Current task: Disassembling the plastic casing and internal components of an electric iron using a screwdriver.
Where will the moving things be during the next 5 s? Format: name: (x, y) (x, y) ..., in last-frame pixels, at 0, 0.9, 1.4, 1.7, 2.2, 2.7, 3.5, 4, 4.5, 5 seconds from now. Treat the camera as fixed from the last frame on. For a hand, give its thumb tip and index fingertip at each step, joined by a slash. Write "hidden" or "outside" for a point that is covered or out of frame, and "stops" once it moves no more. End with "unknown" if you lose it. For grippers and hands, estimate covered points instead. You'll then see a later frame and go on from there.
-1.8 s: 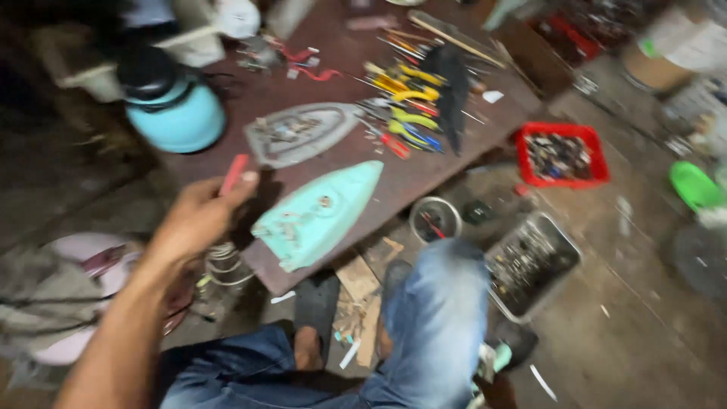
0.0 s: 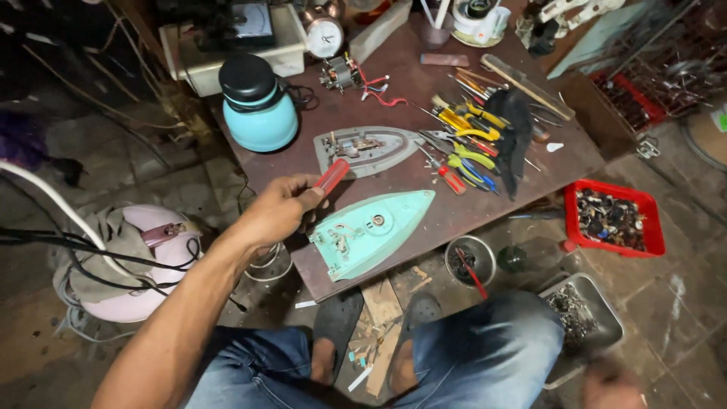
mint green plastic iron casing: (370, 233) (351, 225) (352, 221) (357, 222) (352, 222) (357, 225) (345, 236) (333, 218) (338, 226) (361, 230)
red-handled screwdriver: (324, 184) (273, 200) (288, 216) (291, 216) (291, 209) (286, 199) (289, 194) (359, 255) (395, 254) (464, 246)
left hand: (317, 190)/(324, 188) (276, 207)/(285, 203) (306, 224)/(302, 216) (305, 226)/(302, 219) (305, 216)/(304, 214) (298, 206)/(296, 207) (273, 187)/(290, 213) (343, 223)/(325, 176) (374, 221)/(357, 212) (351, 216)/(349, 181)
right hand: (597, 366)/(595, 379) (350, 237)/(333, 213) (345, 237)/(335, 237) (346, 239)/(349, 241) (353, 222)/(356, 200) (371, 233)/(369, 215) (376, 222)/(341, 243) (365, 268)/(373, 255) (394, 261)/(375, 244) (466, 256)/(452, 236)

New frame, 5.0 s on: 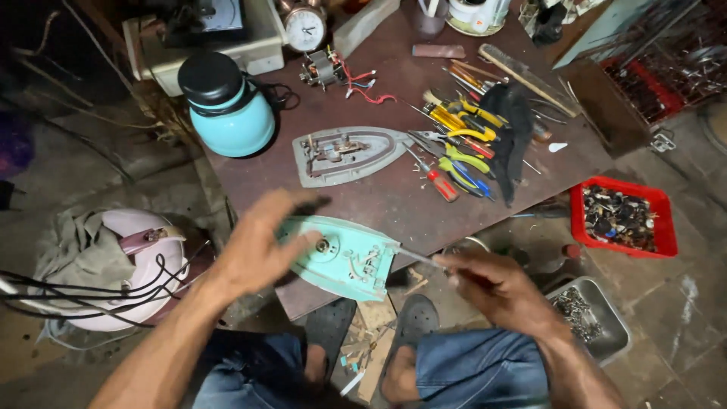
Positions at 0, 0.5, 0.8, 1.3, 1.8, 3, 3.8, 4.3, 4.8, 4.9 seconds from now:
red-handled screwdriver: (451, 270) (449, 283) (448, 281) (436, 274) (445, 268) (447, 271) (453, 276) (453, 273) (454, 272) (451, 266)
left hand: (323, 239)/(322, 199) (361, 303)/(375, 235) (362, 299)/(379, 239) (375, 276)/(383, 243) (375, 274)/(383, 243) (360, 294)/(370, 227) (363, 290)/(375, 232) (364, 290)/(375, 235) (373, 268)/(375, 255) (373, 259)/(376, 254)
right hand: (454, 281)/(437, 260) (445, 291)/(428, 270) (443, 288)/(426, 269) (441, 285)/(426, 264) (449, 272)/(429, 264) (416, 274)/(409, 259) (402, 273)/(416, 281) (400, 272)/(409, 272) (403, 268)/(412, 275) (414, 266)/(399, 245)

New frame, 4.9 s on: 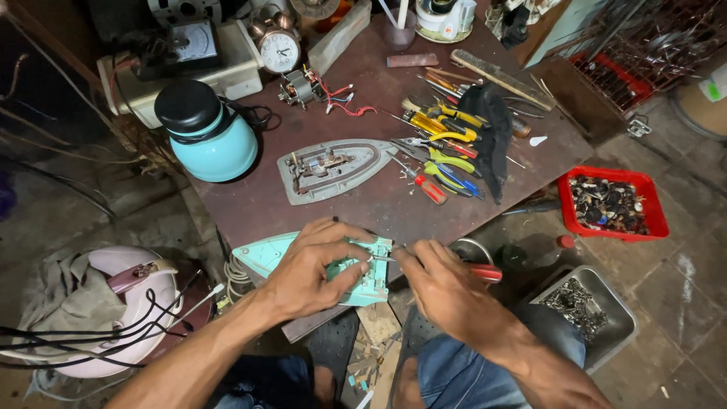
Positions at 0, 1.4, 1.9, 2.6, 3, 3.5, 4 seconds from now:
mint green plastic iron casing: (323, 266) (324, 265) (321, 264) (302, 223) (362, 206) (236, 209) (268, 247)
red-handled screwdriver: (448, 267) (418, 245) (426, 243) (413, 266) (430, 229) (425, 264) (458, 230)
left hand: (368, 268)/(371, 263) (360, 306)/(365, 236) (297, 292)/(259, 232) (297, 214)/(250, 176) (388, 220)/(391, 186) (247, 198)/(202, 161) (262, 215)/(235, 198)
right hand: (410, 271)/(393, 251) (388, 241)/(377, 246) (397, 243)/(397, 230) (376, 243)/(377, 215) (403, 209)/(399, 178) (385, 265)/(381, 260) (438, 171)/(438, 172)

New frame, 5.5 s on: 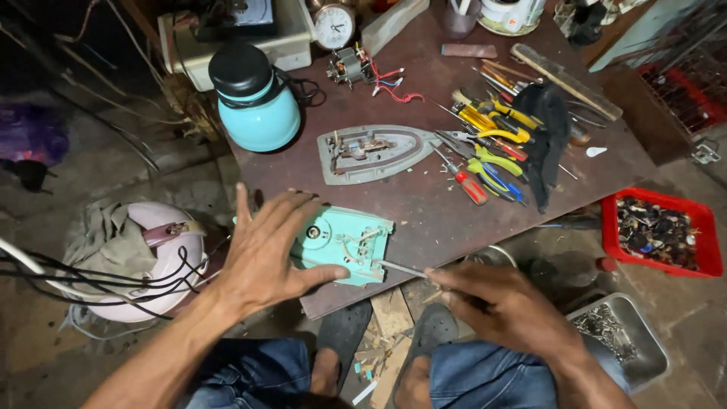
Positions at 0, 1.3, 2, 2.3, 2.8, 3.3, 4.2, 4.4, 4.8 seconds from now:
mint green plastic iron casing: (321, 241) (326, 239) (320, 241) (321, 243) (322, 243) (321, 241) (322, 244) (318, 243) (328, 201)
red-handled screwdriver: (437, 278) (428, 257) (425, 257) (432, 260) (431, 263) (429, 264) (428, 267) (438, 257) (447, 223)
left hand: (344, 279)/(323, 203) (361, 261)/(357, 229) (360, 265)/(355, 228) (359, 273)/(351, 224) (359, 273)/(351, 221) (360, 272)/(350, 221) (316, 311)/(319, 200) (303, 286)/(295, 209) (314, 243)/(295, 176)
right hand: (447, 298)/(428, 274) (429, 262)/(416, 254) (408, 260)/(421, 263) (409, 272)/(399, 256) (410, 269)/(393, 255) (403, 270)/(391, 260) (391, 266)/(391, 267) (401, 261)/(391, 257) (424, 227)/(403, 225)

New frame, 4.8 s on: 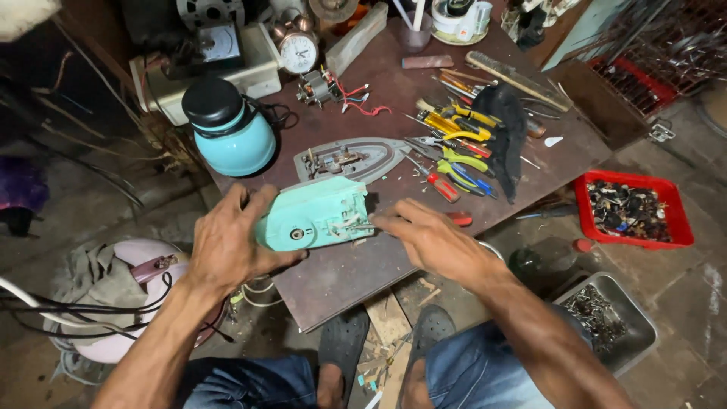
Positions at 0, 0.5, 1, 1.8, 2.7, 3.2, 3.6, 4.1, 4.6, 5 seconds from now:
mint green plastic iron casing: (307, 216) (321, 202) (318, 195) (303, 190) (334, 244) (331, 246) stops
red-handled screwdriver: (418, 222) (432, 213) (439, 209) (453, 232) (436, 248) (425, 257) (474, 235) (415, 263) (426, 249) (424, 265)
left hand: (298, 257)/(273, 196) (293, 233)/(290, 177) (295, 230)/(288, 167) (287, 231)/(263, 167) (330, 292)/(306, 223) (333, 290)/(309, 224) (331, 292)/(305, 232) (332, 293)/(309, 239) (328, 294)/(306, 235) (329, 288)/(304, 233)
right hand: (398, 228)/(378, 229) (394, 219)/(395, 224) (410, 213)/(393, 214) (422, 235)/(422, 233) (393, 246)/(391, 229) (401, 260)/(391, 249) (445, 200)/(445, 201) (380, 258)/(364, 254) (389, 239)/(396, 226) (393, 248)/(396, 238)

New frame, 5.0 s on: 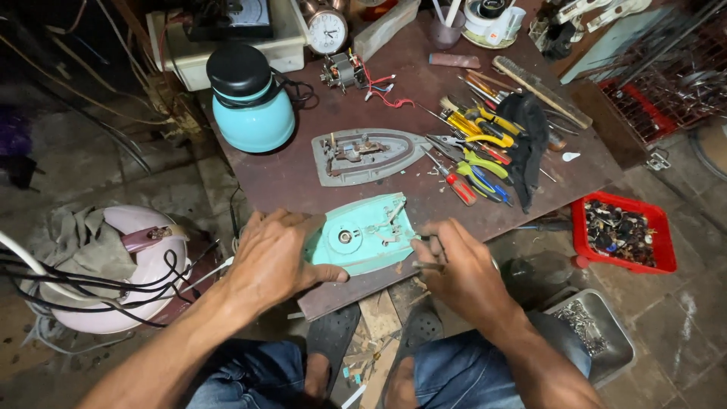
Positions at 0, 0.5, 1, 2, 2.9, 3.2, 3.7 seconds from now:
mint green plastic iron casing: (346, 237) (346, 239) (343, 239) (350, 243) (366, 241) stops
red-handled screwdriver: (445, 267) (429, 243) (420, 236) (442, 256) (469, 257) (477, 254) (482, 254)
left hand: (347, 280)/(323, 221) (345, 277)/(326, 224) (339, 278)/(323, 225) (378, 239)/(368, 247) (392, 242)/(387, 238) (400, 237)/(386, 240) (400, 236)/(391, 238)
right hand: (415, 246)/(420, 236) (392, 225)/(387, 223) (391, 223)/(384, 221) (401, 239)/(397, 235) (424, 238)/(421, 233) (436, 241)/(448, 250) (445, 242)/(461, 248)

